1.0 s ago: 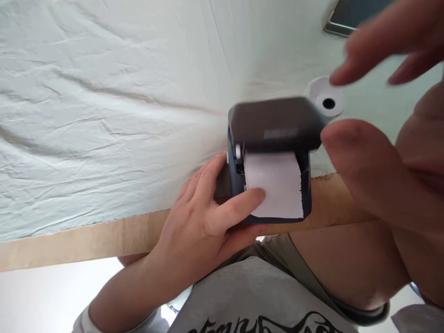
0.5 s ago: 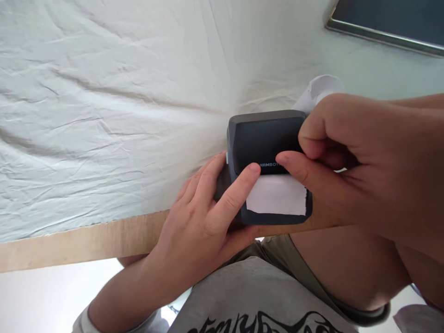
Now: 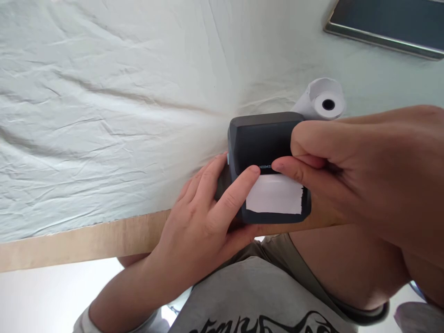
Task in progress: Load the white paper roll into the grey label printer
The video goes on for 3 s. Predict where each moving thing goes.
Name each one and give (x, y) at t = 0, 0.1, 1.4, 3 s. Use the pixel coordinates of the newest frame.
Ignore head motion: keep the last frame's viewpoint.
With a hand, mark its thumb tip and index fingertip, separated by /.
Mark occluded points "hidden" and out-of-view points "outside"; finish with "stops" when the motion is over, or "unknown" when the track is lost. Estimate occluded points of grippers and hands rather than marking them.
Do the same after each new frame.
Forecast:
left hand: (257, 212)/(252, 169) (256, 212)/(253, 169) (268, 217)/(238, 145) (224, 220)/(203, 274)
right hand: (282, 163)/(333, 174) (286, 160)/(336, 173) (282, 158)/(304, 159) (302, 108)/(291, 131)

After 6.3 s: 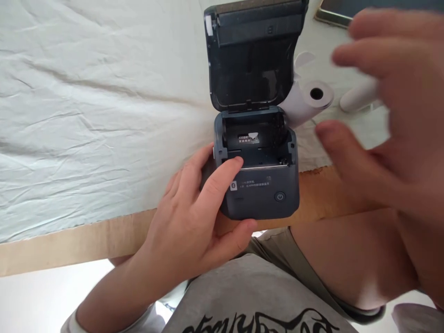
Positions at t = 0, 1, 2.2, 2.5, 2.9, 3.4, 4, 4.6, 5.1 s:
white paper roll with small core: (307, 98) (314, 112) (353, 87) (278, 123) (256, 139) (252, 159) (260, 172) (262, 191) (260, 191)
left hand: (246, 214)/(239, 161) (244, 213)/(237, 164) (243, 215)/(239, 165) (246, 216)/(235, 162) (246, 220)/(239, 149) (242, 216)/(251, 173) (233, 212)/(249, 204) (250, 223)/(237, 159) (257, 214)/(222, 129)

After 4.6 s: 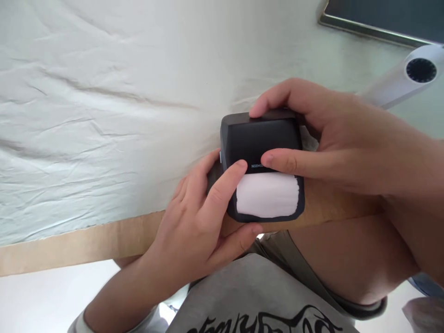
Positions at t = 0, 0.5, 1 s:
left hand: (256, 226)/(243, 164) (262, 217)/(230, 138) (258, 214)/(230, 138)
right hand: (259, 157)/(245, 127) (272, 159)/(257, 97) (272, 185)/(254, 111)

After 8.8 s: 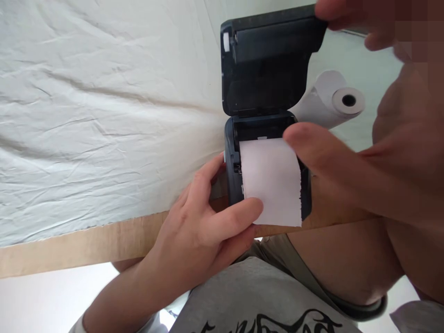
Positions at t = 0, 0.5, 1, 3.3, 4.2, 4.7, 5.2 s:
white paper roll with wide core: (271, 174) (274, 196) (276, 195) (276, 195) hidden hidden (421, 71)
left hand: (237, 215)/(257, 203) (247, 215)/(257, 178) (246, 215)/(252, 164) (259, 214)/(237, 141) (263, 216)/(231, 144) (254, 209)/(236, 144) (251, 209)/(238, 144)

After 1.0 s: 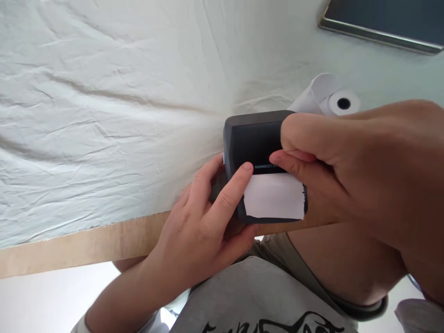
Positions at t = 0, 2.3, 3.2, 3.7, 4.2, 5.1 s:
white paper roll with small core: (329, 99) (329, 99) (329, 99) (329, 99) (329, 99) (320, 123)
white paper roll with wide core: (274, 196) (274, 196) hidden hidden (409, 79) (409, 79)
left hand: (245, 215)/(251, 166) (258, 214)/(236, 144) (262, 216)/(230, 147) (253, 210)/(235, 147) stops
right hand: (279, 157)/(329, 167) (293, 113)/(283, 121) unknown

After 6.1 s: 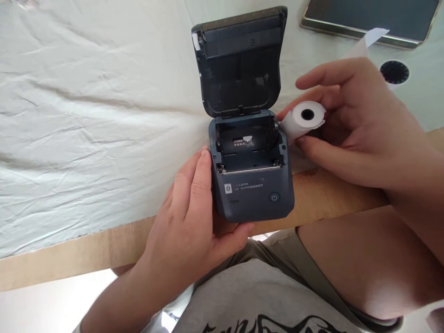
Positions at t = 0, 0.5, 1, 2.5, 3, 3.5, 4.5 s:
white paper roll with small core: (302, 119) (303, 114) (269, 121) (251, 173) (255, 195) (251, 192) (250, 185)
left hand: (242, 211)/(219, 148) (241, 212)/(213, 147) (251, 219)/(214, 144) (233, 213)/(241, 187) (233, 211)/(239, 183) (250, 212)/(219, 147) (252, 218)/(213, 144)
right hand: (288, 141)/(277, 99) (290, 136)/(288, 70) (254, 122)/(230, 106) (274, 120)/(250, 60) (250, 143)/(236, 125) (249, 150)/(232, 121) (260, 168)/(244, 118)

